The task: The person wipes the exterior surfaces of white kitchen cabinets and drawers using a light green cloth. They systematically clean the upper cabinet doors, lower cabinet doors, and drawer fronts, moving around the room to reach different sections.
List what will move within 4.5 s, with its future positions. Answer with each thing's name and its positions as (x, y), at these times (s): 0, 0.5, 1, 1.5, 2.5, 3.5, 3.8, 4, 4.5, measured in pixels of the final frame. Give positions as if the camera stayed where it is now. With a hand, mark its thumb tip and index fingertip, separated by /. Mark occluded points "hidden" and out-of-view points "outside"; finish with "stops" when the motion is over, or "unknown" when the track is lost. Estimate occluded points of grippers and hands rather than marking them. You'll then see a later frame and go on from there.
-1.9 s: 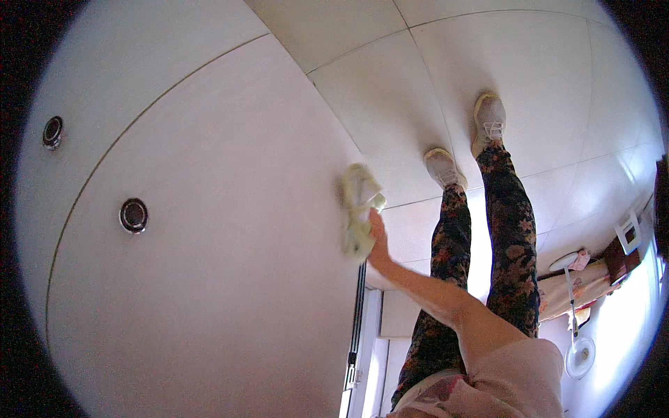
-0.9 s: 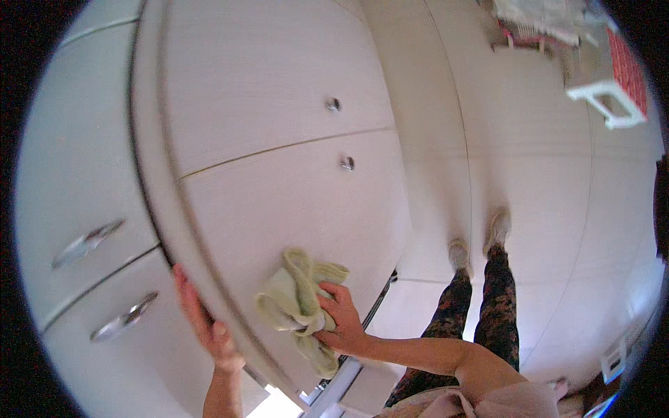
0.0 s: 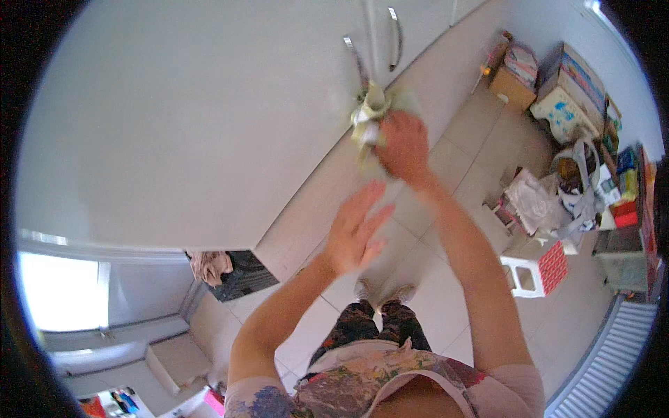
light green cloth: (370, 120) (293, 228) (369, 138) (408, 85) (440, 55) (415, 73) (410, 98) (440, 48) (395, 108)
left hand: (386, 241)/(388, 205) (321, 326)/(321, 311) (321, 304)/(319, 291) (369, 182)/(364, 166) (376, 166)/(363, 147) (374, 168)/(364, 148) (372, 183)/(364, 161) (362, 177)/(356, 152) (360, 186)/(352, 161)
right hand: (377, 140)/(383, 126) (320, 237)/(310, 214) (382, 144)/(384, 120) (417, 91)/(418, 72) (455, 59)/(451, 47) (425, 77)/(422, 58) (432, 99)/(419, 76) (450, 55)/(452, 38) (416, 117)/(405, 90)

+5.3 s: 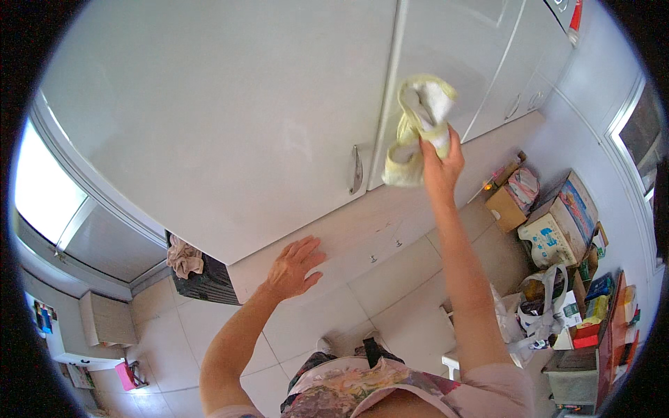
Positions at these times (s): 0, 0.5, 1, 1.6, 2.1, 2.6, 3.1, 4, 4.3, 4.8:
light green cloth: (420, 125) (384, 183) (329, 187) (249, 160) (159, 223) (51, 89) outside (249, 174) (386, 100) hidden
left hand: (317, 275)/(324, 256) (308, 280)/(319, 259) (316, 276)/(326, 258) (283, 287)/(289, 272) (285, 287)/(291, 268) (281, 288)/(291, 271) (278, 290)/(288, 272) (274, 289)/(283, 273) (276, 291)/(285, 274) (284, 287)/(292, 269)
right hand: (417, 145)/(433, 127) (384, 202)/(392, 187) (328, 200)/(346, 173) (258, 184)/(259, 155) (179, 220)/(162, 216) unknown

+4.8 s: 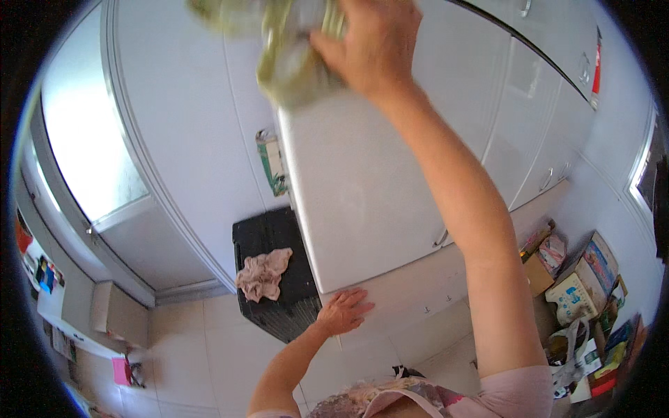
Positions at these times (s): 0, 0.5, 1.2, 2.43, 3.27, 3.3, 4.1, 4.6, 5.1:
light green cloth: (287, 37) (349, 252) (362, 280) (333, 306) (481, 229) (483, 228) (451, 244) (479, 218) (516, 181)
left hand: (362, 320)/(372, 304) (362, 321)/(372, 305) (352, 323)/(362, 309) (299, 357)/(293, 341) (434, 275)/(439, 265) (436, 271)/(440, 261) (438, 277)/(442, 262) (451, 272)/(456, 257) (451, 273)/(456, 256)
right hand: (311, 35)/outside (367, 252)/(360, 248) (375, 291)/(375, 279) (352, 315)/(352, 298) (484, 237)/(490, 227) (486, 235)/(491, 224) (461, 251)/(463, 241) (481, 225)/(491, 219) (511, 188)/(517, 188)

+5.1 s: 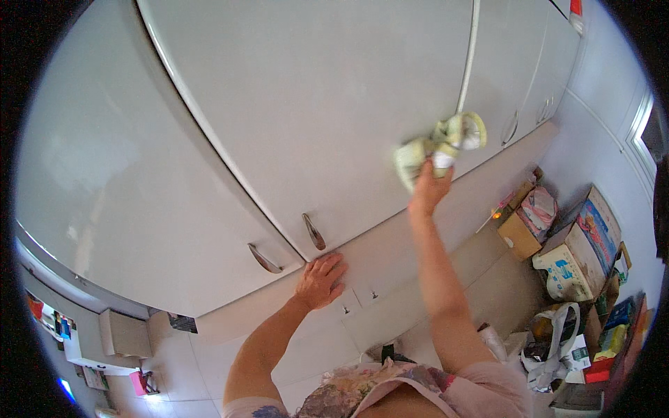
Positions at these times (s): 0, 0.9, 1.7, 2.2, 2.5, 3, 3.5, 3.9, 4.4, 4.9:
light green cloth: (439, 146) (227, 100) outside (451, 159) (312, 23) outside (267, 231) (337, 244) (390, 223) (454, 182)
left hand: (341, 286)/(345, 266) (347, 284)/(349, 266) (345, 288)/(347, 267) (341, 287)/(343, 267) (340, 286)/(343, 267) (345, 285)/(349, 265) (343, 286)/(346, 267) (338, 289)/(341, 269) (334, 287)/(340, 268) (329, 285)/(332, 270)
right hand: (426, 160)/(443, 155) (263, 114)/(241, 87) outside (438, 149)/(446, 146) (303, 79)/(331, 24) outside (289, 227)/(283, 226) (354, 257)/(349, 242) (395, 248)/(404, 227) (457, 193)/(466, 180)

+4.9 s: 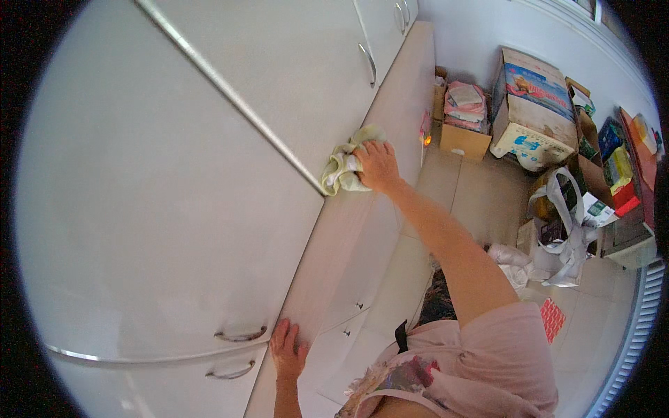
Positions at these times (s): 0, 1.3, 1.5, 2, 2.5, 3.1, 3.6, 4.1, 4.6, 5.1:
light green cloth: (346, 164) (348, 113) (278, 193) (170, 137) (114, 8) outside outside (325, 123) (344, 186) (385, 111)
left hand: (303, 344)/(295, 329) (344, 232)/(335, 218) (346, 235)/(337, 223) (346, 232)/(335, 219) (343, 234)/(334, 221) (341, 242)/(335, 227) (356, 239)/(335, 223) (355, 247)/(333, 230) (353, 245)/(333, 226) (354, 237)/(333, 219)
right hand: (358, 172)/(357, 152) (335, 141)/(345, 124) (293, 196)/(282, 169) (210, 159)/(169, 120) unknown

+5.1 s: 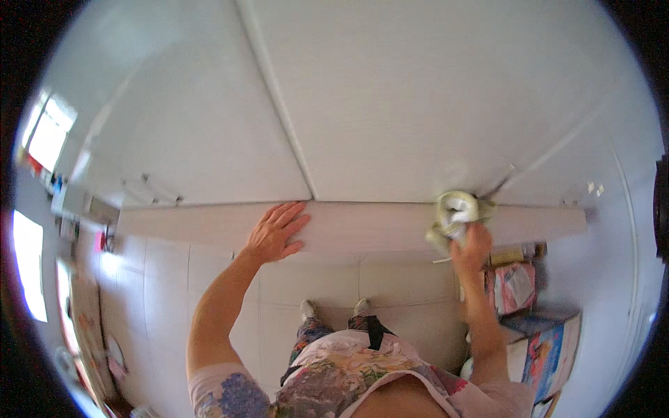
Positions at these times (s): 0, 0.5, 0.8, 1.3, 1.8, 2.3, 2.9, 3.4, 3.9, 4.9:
light green cloth: (456, 218) (288, 203) (242, 227) (153, 228) (169, 231) (354, 226) (480, 221) (493, 175) (545, 81) hidden
left hand: (299, 242)/(306, 215) (264, 217)/(244, 195) (274, 235)/(256, 207) (157, 212)/(147, 211) (178, 225)/(169, 219) (373, 234)/(371, 214) (419, 222)/(431, 218) (422, 243)/(436, 229) (423, 245)/(435, 229) (418, 246)/(432, 233)
right hand: (452, 240)/(464, 221) (290, 235)/(284, 204) (326, 218)/(323, 197) (363, 213)/(361, 202) (358, 217)/(356, 207) (355, 245)/(361, 224) (479, 231)/(492, 218) (467, 186)/(502, 183) (520, 114)/(557, 88) unknown

